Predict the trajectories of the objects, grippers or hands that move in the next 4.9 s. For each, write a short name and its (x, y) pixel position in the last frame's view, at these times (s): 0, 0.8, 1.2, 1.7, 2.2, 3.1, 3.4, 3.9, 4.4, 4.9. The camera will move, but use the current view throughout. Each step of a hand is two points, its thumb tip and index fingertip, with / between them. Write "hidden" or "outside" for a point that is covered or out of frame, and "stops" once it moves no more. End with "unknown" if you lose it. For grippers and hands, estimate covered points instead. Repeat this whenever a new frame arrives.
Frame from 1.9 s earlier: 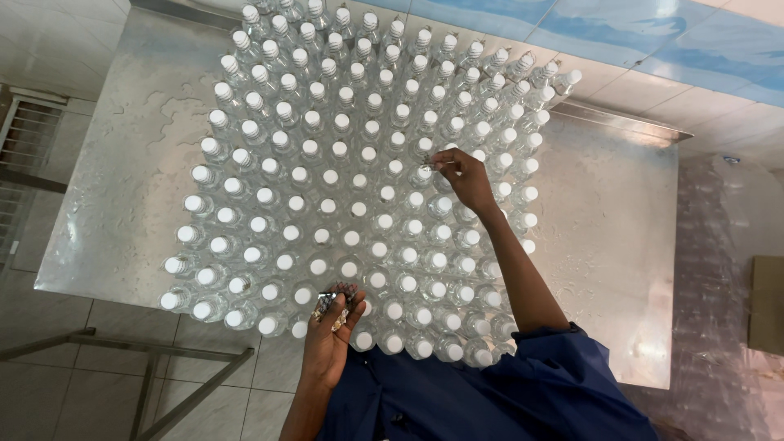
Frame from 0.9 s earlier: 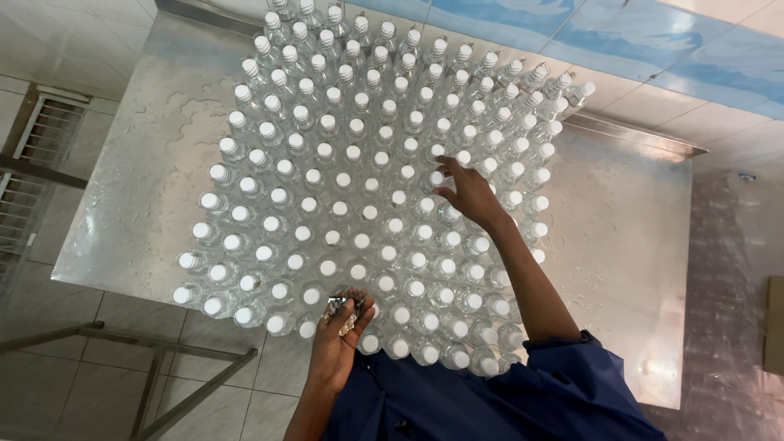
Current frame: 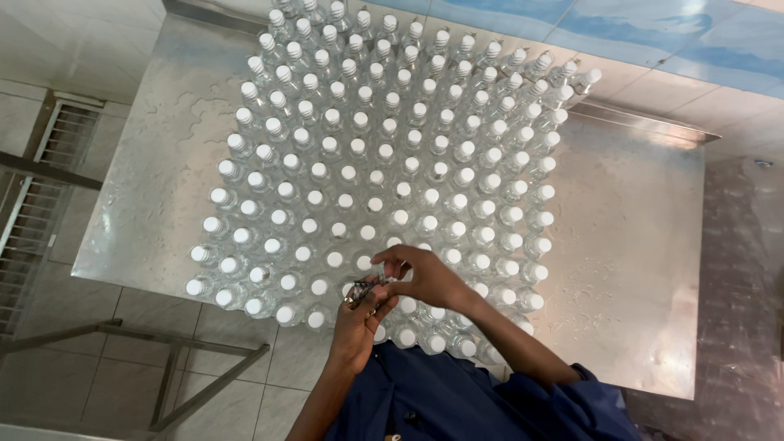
bunch of printed plastic cap seals: (365, 292) (372, 299) (373, 299) (371, 299) (367, 300) (369, 299) (368, 302) (365, 306) (379, 292) (401, 304)
clear plastic cap seal: (383, 281) (472, 140) (471, 147) (470, 144) (465, 140) (468, 147) stops
left hand: (377, 290)/(376, 279) (380, 290)/(384, 283) (379, 291)/(383, 284) (377, 291)/(381, 285) (372, 292)/(376, 285) (375, 291)/(379, 284) (374, 292)/(378, 286) (370, 296)/(375, 290) (389, 284)/(391, 279) (401, 289)/(410, 282)
right hand: (377, 291)/(373, 265) (474, 141)/(477, 131) (475, 144)/(471, 138) (474, 140)/(476, 128) (469, 132)/(466, 127) (471, 153)/(470, 140) (470, 154)/(463, 141) (471, 162)/(462, 136) (395, 297)/(388, 266) (403, 289)/(392, 273)

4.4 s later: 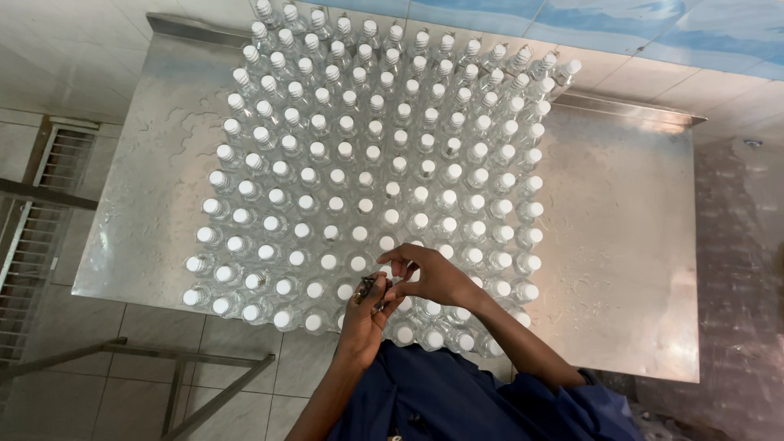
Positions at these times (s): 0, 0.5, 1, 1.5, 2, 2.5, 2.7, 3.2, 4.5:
bunch of printed plastic cap seals: (372, 290) (395, 300) (393, 297) (381, 295) (384, 294) (382, 296) (381, 297) (378, 298) (400, 297)
clear plastic cap seal: hidden (391, 282) (425, 245) (484, 103) (484, 115) (485, 119) stops
left hand: (382, 281)/(384, 277) (394, 285)/(403, 278) (384, 278)/(398, 281) (368, 279)/(383, 278) (371, 278)/(385, 277) (368, 279)/(382, 279) (368, 279)/(383, 279) (364, 280)/(379, 280) (392, 277)/(412, 269)
right hand: (388, 293)/(379, 263) (396, 285)/(384, 270) (436, 240)/(434, 237) (489, 101)/(489, 95) (492, 113)/(486, 110) (492, 122)/(491, 116) (478, 125)/(492, 97) (475, 129)/(478, 114) (407, 280)/(407, 259)

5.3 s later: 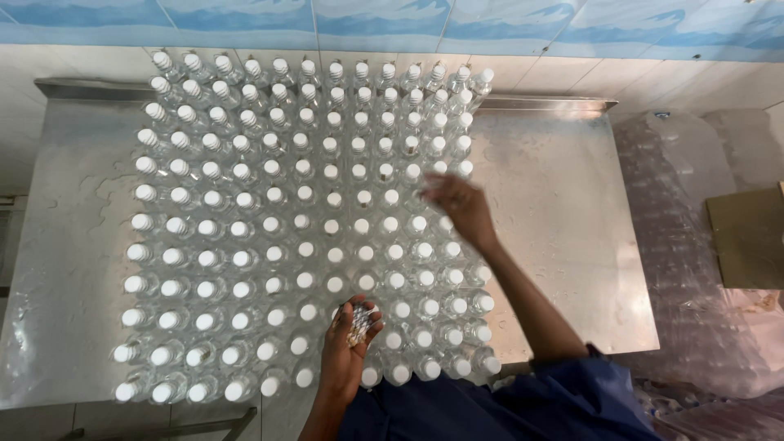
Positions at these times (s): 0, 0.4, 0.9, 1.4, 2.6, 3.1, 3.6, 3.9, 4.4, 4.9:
bunch of printed plastic cap seals: (359, 323) (349, 327) (353, 323) (350, 327) (373, 369) (409, 329) (395, 339) (396, 335) stops
clear plastic cap seal: (423, 192) (434, 114) (436, 120) (438, 124) (423, 124) stops
clear plastic cap seal: hidden hidden hidden hidden (390, 358) (460, 237) (470, 80) (469, 87) (467, 90) (462, 80)
left hand: (347, 308)/(362, 298) (335, 314)/(347, 305) (339, 309)/(352, 301) (337, 312)/(350, 304) (365, 350)/(383, 334) (400, 314)/(411, 303) (380, 325)/(388, 314) (380, 321)/(389, 311) stops
right hand: (425, 187)/(428, 192) (441, 107)/(440, 91) (443, 114)/(439, 107) (442, 127)/(440, 112) (392, 347)/(386, 329) (465, 237)/(460, 237) (474, 80)/(473, 71) (475, 82)/(472, 74) (475, 87)/(469, 79) (471, 80)/(465, 76)

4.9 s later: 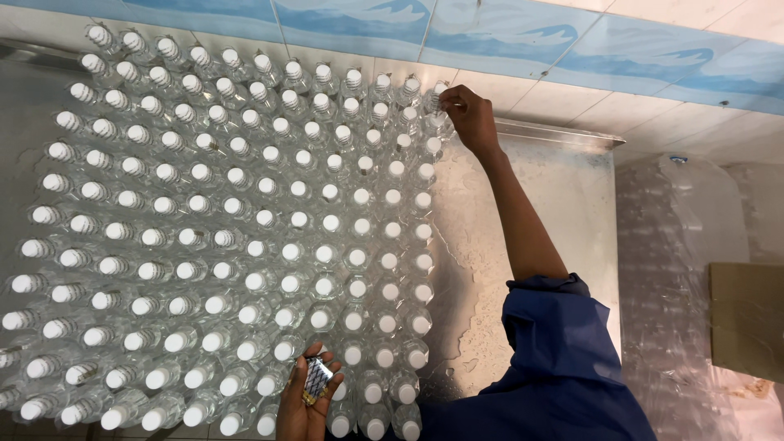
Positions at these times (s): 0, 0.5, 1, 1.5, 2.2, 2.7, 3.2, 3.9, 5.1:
bunch of printed plastic cap seals: (316, 379) (317, 379) (318, 380) (319, 381) (363, 349) (362, 353) (343, 352) (320, 364) (321, 370)
clear plastic cap seal: (434, 104) (434, 118) stops
clear plastic cap seal: hidden hidden hidden hidden (363, 331) (374, 338) (435, 205) (473, 95) (458, 95)
left hand: (300, 360)/(317, 348) (300, 362)/(318, 350) (301, 363)/(320, 350) (303, 364)/(323, 352) (346, 327)/(380, 317) (362, 338)/(378, 318) (332, 336)/(348, 323) (306, 349)/(319, 337) (306, 353)/(320, 341)
right hand: (446, 104)/(441, 99) (442, 117)/(446, 114) (437, 122)/(445, 104) (437, 126)/(433, 108) (370, 345)/(362, 313) (376, 344)/(377, 310) (441, 211)/(443, 199) (476, 97)/(472, 89) (469, 124)/(483, 95)

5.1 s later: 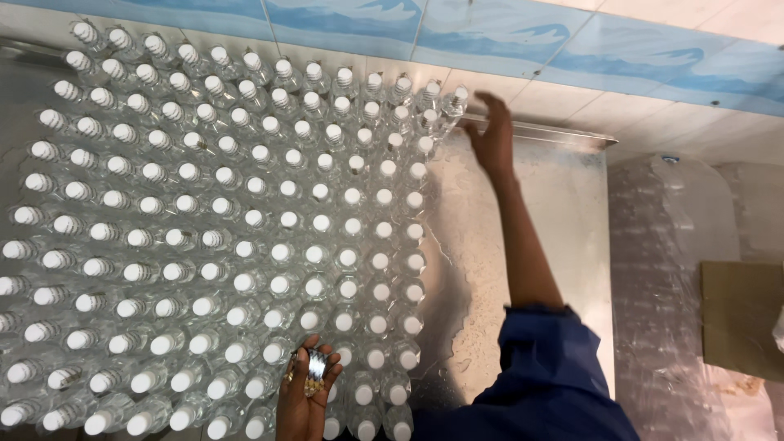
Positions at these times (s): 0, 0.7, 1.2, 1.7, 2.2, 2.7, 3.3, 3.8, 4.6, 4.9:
bunch of printed plastic cap seals: (315, 370) outside outside outside outside outside outside outside outside outside
clear plastic cap seal: hidden hidden hidden outside outside outside (204, 427) (154, 430) (154, 345) (167, 343)
left hand: (300, 353)/(314, 341) outside/(320, 420) outside outside outside outside outside outside outside outside
right hand: (465, 122)/(478, 93) outside outside outside outside outside (202, 435)/(194, 417) (147, 438)/(147, 417) (143, 354)/(136, 349) (162, 351)/(154, 347)

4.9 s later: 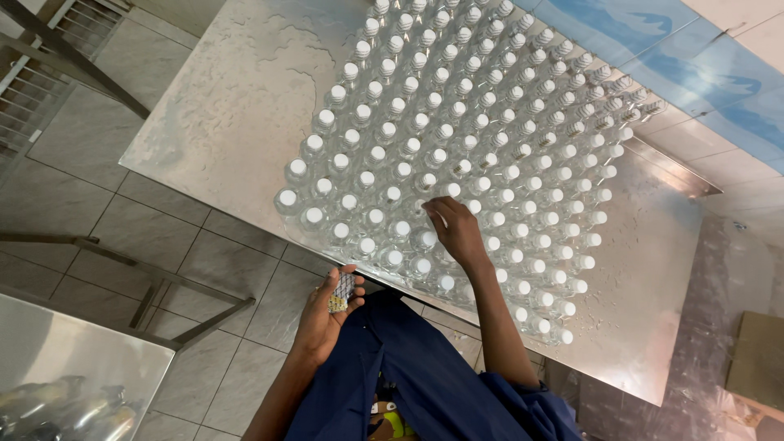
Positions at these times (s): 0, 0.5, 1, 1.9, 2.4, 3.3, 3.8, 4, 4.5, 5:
bunch of printed plastic cap seals: (342, 292) (347, 293) (351, 294) (401, 290) (399, 285) (397, 279) (393, 281) stops
clear plastic cap seal: (420, 208) (421, 206) (420, 205) (429, 181) stops
clear plastic cap seal: hidden hidden hidden (407, 274) (431, 242) (457, 182) (457, 193) stops
left hand: (334, 273)/(354, 267) (339, 276)/(358, 269) (342, 277)/(361, 269) (400, 274)/(411, 265) (400, 264)/(413, 254) (393, 261)/(407, 253) (390, 261)/(405, 254) (389, 262)/(404, 254) stops
right hand: (428, 210)/(422, 206) (426, 215)/(419, 194) (427, 220)/(415, 197) (412, 278)/(408, 263) (438, 248)/(437, 234) (462, 182)/(465, 163) (463, 197)/(469, 183) (460, 186)/(463, 175) stops

